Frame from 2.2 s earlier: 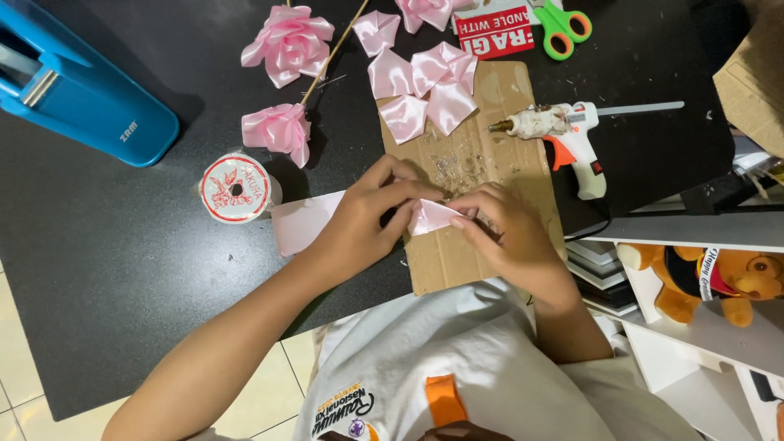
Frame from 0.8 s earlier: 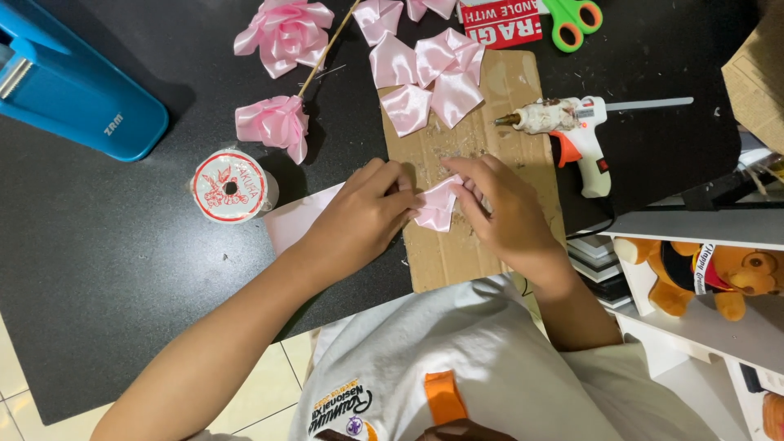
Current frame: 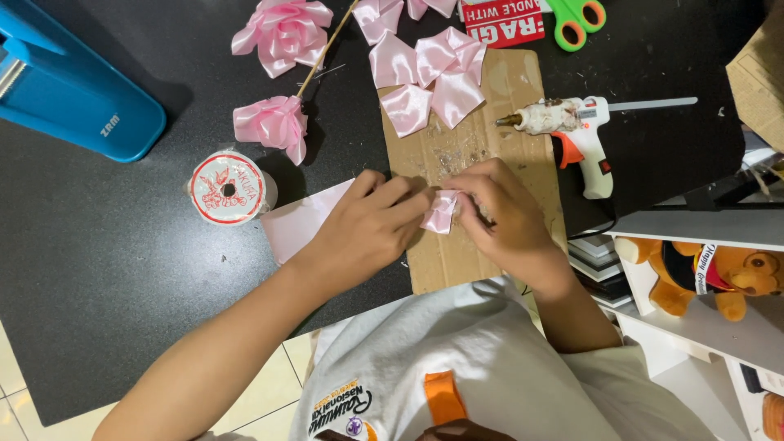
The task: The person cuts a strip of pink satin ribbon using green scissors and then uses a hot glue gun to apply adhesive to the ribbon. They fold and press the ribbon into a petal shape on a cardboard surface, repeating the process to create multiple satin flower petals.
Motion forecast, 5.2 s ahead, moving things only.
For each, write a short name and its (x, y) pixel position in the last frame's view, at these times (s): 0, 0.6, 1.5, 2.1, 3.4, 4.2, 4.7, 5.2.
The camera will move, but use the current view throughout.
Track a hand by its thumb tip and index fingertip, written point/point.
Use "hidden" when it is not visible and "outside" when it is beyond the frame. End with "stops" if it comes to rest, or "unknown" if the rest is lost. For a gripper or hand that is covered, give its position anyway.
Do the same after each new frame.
left hand: (426, 213)/(421, 209) (430, 212)/(425, 209) (423, 218)/(425, 212) (428, 214)/(424, 213) (423, 219)/(429, 211) (428, 221)/(430, 215) (429, 218)/(442, 209) (437, 219)/(453, 195)
right hand: (461, 191)/(446, 182) (461, 183)/(452, 172) (460, 197)/(448, 196) (456, 207)/(454, 209) (485, 218)/(459, 195) (495, 223)/(463, 187) stops

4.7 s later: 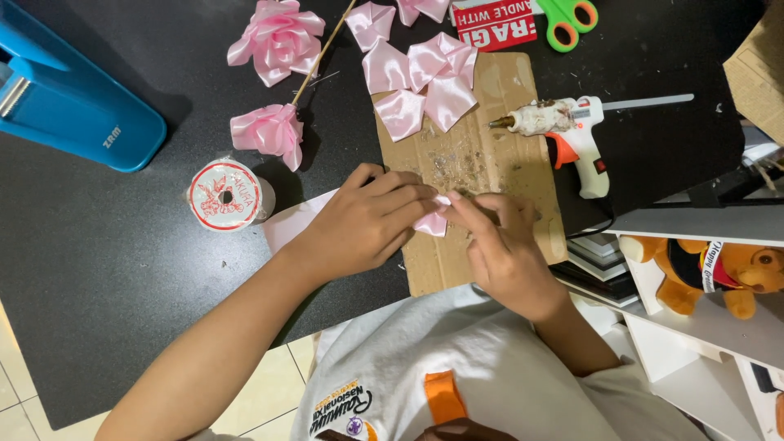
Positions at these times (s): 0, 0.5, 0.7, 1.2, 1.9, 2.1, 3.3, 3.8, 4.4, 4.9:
folded pink satin petal: (434, 218) (435, 218) (434, 214) (434, 217) (429, 212) (456, 182) (442, 67) stops
pink satin ribbon strip: (306, 217) (306, 217) (306, 217) (306, 217) (306, 217) (350, 226) (360, 193) (378, 163) (360, 143) (345, 129)
red fragile label card: (495, 23) (495, 23) (495, 23) (495, 23) (495, 23) (495, 23) (495, 23) (493, 24) (430, 187) (406, 179)
left hand: (422, 220)/(435, 211) (430, 220)/(445, 196) (429, 213)/(433, 189) (429, 216)/(433, 212) (420, 229)/(426, 202) (353, 221)/(368, 185) (362, 197)/(370, 120) (371, 195)/(357, 94) (377, 192)/(329, 104) (378, 196)/(320, 98)
right hand: (484, 225)/(455, 190) (483, 221)/(456, 187) (479, 213)/(463, 182) (445, 206)/(440, 191) (450, 218)/(449, 212) (478, 185)/(475, 182) outside/(555, 2) (505, 50)/outside (470, 187)/(477, 185) (439, 178)/(453, 178)

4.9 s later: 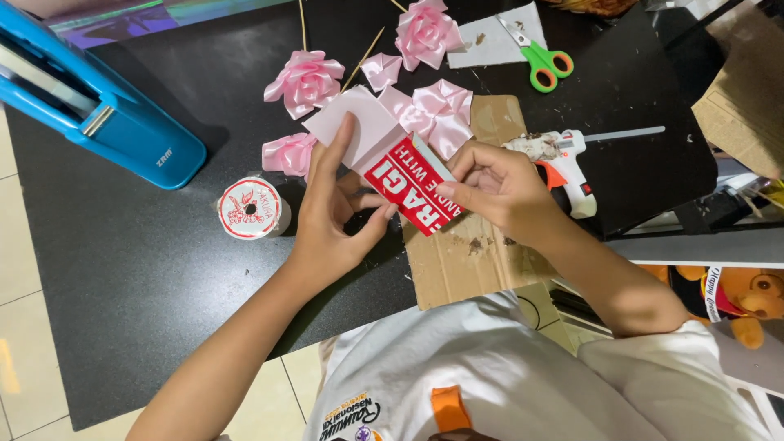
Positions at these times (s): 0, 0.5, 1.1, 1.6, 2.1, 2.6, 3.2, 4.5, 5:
pink satin ribbon strip: (371, 137) (370, 135) (371, 137) (397, 150) (414, 165) (400, 127) (398, 129) (391, 135) (393, 135)
red fragile label card: (416, 185) (410, 188) (407, 194) (417, 198) (430, 212) (425, 180) (419, 183) (408, 190) (409, 190)
left hand: (392, 203)/(347, 121) (390, 195)/(346, 119) (388, 194)/(349, 117) (385, 199)/(397, 159) (399, 221)/(428, 201) (416, 221)/(388, 141) (411, 219)/(415, 174) (405, 203)/(414, 176) (403, 202)/(413, 180)
right hand: (444, 190)/(455, 191) (430, 197)/(436, 162) (429, 205)/(424, 157) (429, 206)/(432, 193) (438, 204)/(443, 190) (441, 193)/(446, 179) (438, 194)/(436, 180) (430, 201)/(428, 188) (429, 204)/(430, 189)

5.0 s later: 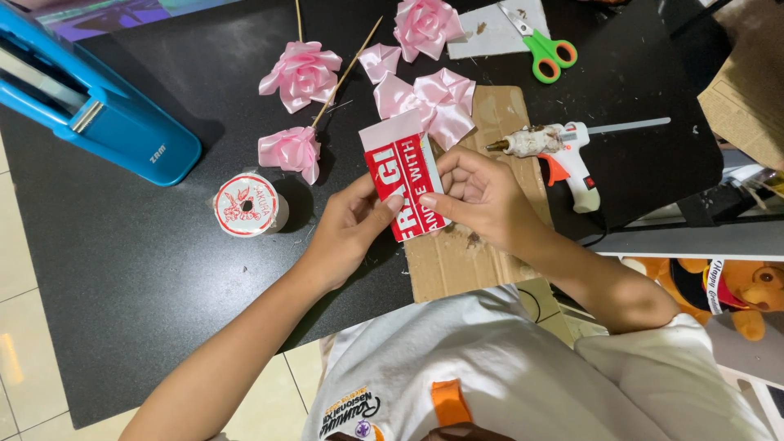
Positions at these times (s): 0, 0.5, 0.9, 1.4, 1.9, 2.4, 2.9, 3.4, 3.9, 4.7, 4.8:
pink satin ribbon strip: (391, 130) (395, 133) (395, 138) (387, 152) (406, 168) (420, 180) (422, 181) (426, 185) (427, 189) (435, 197) (436, 198)
red fragile label card: (408, 186) (406, 191) (406, 195) (397, 206) (398, 223) (404, 231) (403, 232) (406, 235) (407, 236) (411, 243) (412, 243)
green-handled scissors: (540, 47) (540, 47) (540, 47) (540, 47) (540, 47) (542, 45) (573, 58) (530, 219) (507, 225) (490, 229) (491, 229)
left hand: (402, 197)/(412, 175) (400, 200)/(410, 175) (395, 193)/(403, 164) (386, 190)/(388, 155) (400, 205)/(419, 170) (402, 213)/(431, 193) (402, 212)/(434, 194) (404, 219)/(437, 195) (403, 222)/(440, 199) (409, 230)/(441, 209) (408, 229)/(443, 209)
right hand: (429, 200)/(429, 184) (433, 197)/(428, 196) (431, 203)/(428, 201) (422, 213)/(418, 211) (503, 184)/(498, 174) (548, 67)/(565, 59) (587, 87)/(594, 74) (554, 248)/(540, 223) (538, 266)/(522, 219) (523, 267)/(513, 229) (524, 269)/(516, 230)

